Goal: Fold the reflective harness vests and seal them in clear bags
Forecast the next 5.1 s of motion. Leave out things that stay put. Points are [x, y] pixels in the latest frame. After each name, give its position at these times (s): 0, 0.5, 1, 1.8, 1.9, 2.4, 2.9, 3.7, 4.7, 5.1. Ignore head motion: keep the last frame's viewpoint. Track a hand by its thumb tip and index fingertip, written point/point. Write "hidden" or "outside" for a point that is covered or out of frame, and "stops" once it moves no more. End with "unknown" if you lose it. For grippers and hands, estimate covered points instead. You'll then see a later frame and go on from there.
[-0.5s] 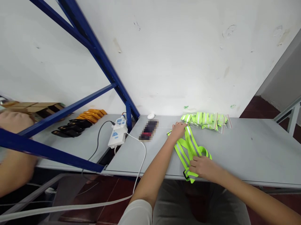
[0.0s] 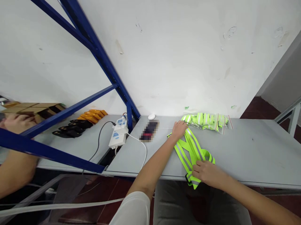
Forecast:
neon yellow reflective harness vest: [193, 156] [191, 151] [191, 154] [193, 155] [193, 155] [192, 153] [190, 148] [187, 145] stops
left hand: [188, 126]/[187, 127] [184, 125]/[186, 122] [186, 130]/[191, 128] [187, 132]/[189, 131] [186, 130]/[188, 130] [186, 123]/[184, 119] [190, 150]/[192, 142] [193, 168]/[191, 152] [192, 164]/[195, 152] [195, 164]/[197, 152]
right hand: [196, 173]/[197, 175] [193, 168]/[194, 169] [192, 170]/[193, 171] [196, 172]/[197, 174] stops

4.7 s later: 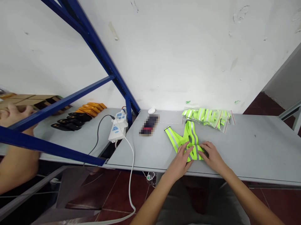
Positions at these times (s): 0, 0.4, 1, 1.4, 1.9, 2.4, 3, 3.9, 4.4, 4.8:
neon yellow reflective harness vest: [188, 141] [187, 140] [192, 145] [192, 142] [198, 145] [194, 146] [192, 146] [194, 143] [193, 145] [192, 148]
left hand: [192, 160]/[196, 148] [195, 159]/[197, 148] [192, 150]/[188, 142] [193, 145]/[191, 138] [196, 147]/[193, 136] [189, 145]/[196, 150] [192, 130]/[192, 135] [192, 156]/[192, 144] [191, 156]/[192, 148] [188, 146]/[186, 143]
right hand: [199, 152]/[198, 147] [197, 152]/[196, 147] [195, 150]/[197, 148] [196, 142]/[197, 144] [196, 153]/[197, 143] [196, 154]/[199, 150] [186, 152]/[194, 149] [200, 154]/[201, 142] [196, 154]/[196, 147] [195, 141]/[198, 148]

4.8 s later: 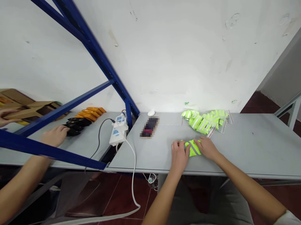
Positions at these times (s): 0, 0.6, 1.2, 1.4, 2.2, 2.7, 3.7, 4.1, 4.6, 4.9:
neon yellow reflective harness vest: [193, 148] [193, 149] [194, 146] [194, 149] [192, 146] [179, 143] [187, 138] [198, 142] [185, 147] [180, 147]
left hand: [189, 145]/[187, 143] [195, 156]/[192, 140] [195, 149]/[194, 140] [198, 157]/[192, 140] [193, 144]/[193, 146] [178, 141]/[181, 139] [184, 137]/[178, 132] [191, 140]/[194, 137] [180, 142]/[181, 139] [175, 142]/[173, 138]
right hand: [195, 140]/[198, 147] [196, 139]/[198, 142] [195, 142]/[194, 138] [193, 158]/[191, 140] [191, 135]/[194, 130] [174, 132]/[175, 132] [189, 128]/[194, 128] [201, 127]/[196, 128] [185, 134]/[189, 135] [182, 132]/[181, 136]

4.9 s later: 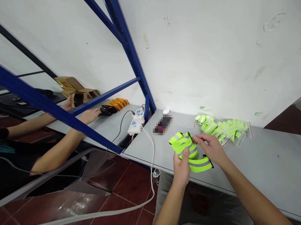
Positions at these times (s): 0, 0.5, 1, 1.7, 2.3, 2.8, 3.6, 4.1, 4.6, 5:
neon yellow reflective harness vest: [190, 152] [184, 147] [182, 144] [186, 146] [195, 144] [196, 144] [206, 141] [207, 141] [193, 141] [189, 141]
left hand: [185, 146]/[184, 141] [181, 143]/[181, 140] [182, 141]/[183, 139] [187, 141]/[187, 138] [193, 136]/[195, 138] [194, 137]/[197, 136] [204, 139]/[204, 137] [207, 141]/[208, 140] [195, 142]/[199, 142] [189, 141]/[191, 139]
right hand: [195, 138]/[193, 142] [195, 145]/[198, 141] [193, 141]/[191, 144] [209, 138]/[210, 131] [220, 119]/[218, 113] [206, 135]/[205, 131] [217, 134]/[215, 137] [220, 139]/[216, 139] [197, 144]/[196, 145] [197, 130]/[199, 132]

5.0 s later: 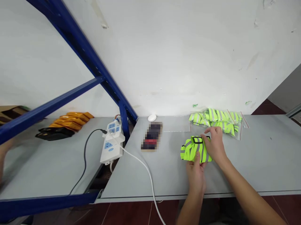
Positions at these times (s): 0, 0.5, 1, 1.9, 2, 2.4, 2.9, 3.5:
neon yellow reflective harness vest: [196, 150] [193, 149] [215, 145] [227, 160] [226, 161] [222, 156] [225, 153] [233, 162]
empty clear zip bag: [176, 139] [176, 139] [176, 139] [180, 138] [183, 142] [188, 146] [193, 146] [198, 147]
left hand: [198, 151]/[197, 146] [194, 150]/[193, 146] [218, 145]/[217, 139] [187, 147]/[188, 149] [191, 156]/[191, 157] [197, 156]/[195, 155] [201, 161]/[203, 162] [203, 163]/[203, 164]
right hand: [202, 134]/[204, 135] [192, 141]/[194, 138] [214, 139]/[209, 139] [233, 165]/[220, 156] [230, 166]/[220, 156] [225, 163]/[218, 149] [231, 157]/[219, 147] [239, 166]/[230, 159]

